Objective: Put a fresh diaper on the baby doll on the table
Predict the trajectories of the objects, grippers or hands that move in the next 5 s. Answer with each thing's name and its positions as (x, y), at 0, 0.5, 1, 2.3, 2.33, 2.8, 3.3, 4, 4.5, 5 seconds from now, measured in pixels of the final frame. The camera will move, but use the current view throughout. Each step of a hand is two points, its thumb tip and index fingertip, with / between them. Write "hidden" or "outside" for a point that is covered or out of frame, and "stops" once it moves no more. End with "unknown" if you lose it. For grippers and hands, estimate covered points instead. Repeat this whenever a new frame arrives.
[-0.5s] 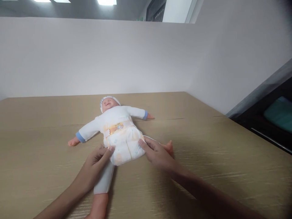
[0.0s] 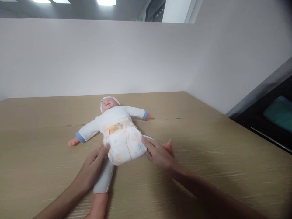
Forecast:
left hand: (112, 144)/(109, 162) (116, 147)/(115, 160) (119, 155)/(122, 150) (116, 159)/(118, 149) (115, 159)/(118, 150) (111, 157)/(105, 152) (108, 161)/(102, 149) (99, 135)/(93, 126) (99, 123)/(100, 116) (96, 124)/(95, 123)
right hand: (140, 136)/(137, 146) (135, 143)/(130, 142) (135, 151)/(131, 137) (138, 155)/(138, 154) (138, 155)/(137, 153) (139, 155)/(140, 143) (137, 165)/(140, 145) (146, 125)/(148, 122) (133, 116)/(130, 107) (135, 116)/(132, 115)

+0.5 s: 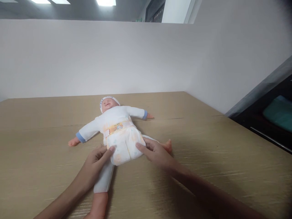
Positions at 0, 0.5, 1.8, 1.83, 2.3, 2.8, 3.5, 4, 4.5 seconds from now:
left hand: (116, 147)/(115, 160) (119, 155)/(122, 150) (116, 159)/(118, 149) (115, 159)/(118, 150) (111, 157)/(105, 152) (108, 161)/(102, 149) (99, 135)/(94, 127) (99, 123)/(100, 116) (96, 124)/(95, 123)
right hand: (135, 143)/(130, 142) (135, 150)/(131, 137) (138, 155)/(138, 154) (138, 155)/(137, 153) (139, 155)/(140, 143) (137, 165)/(140, 145) (146, 125)/(148, 122) (133, 116)/(130, 107) (135, 116)/(132, 115)

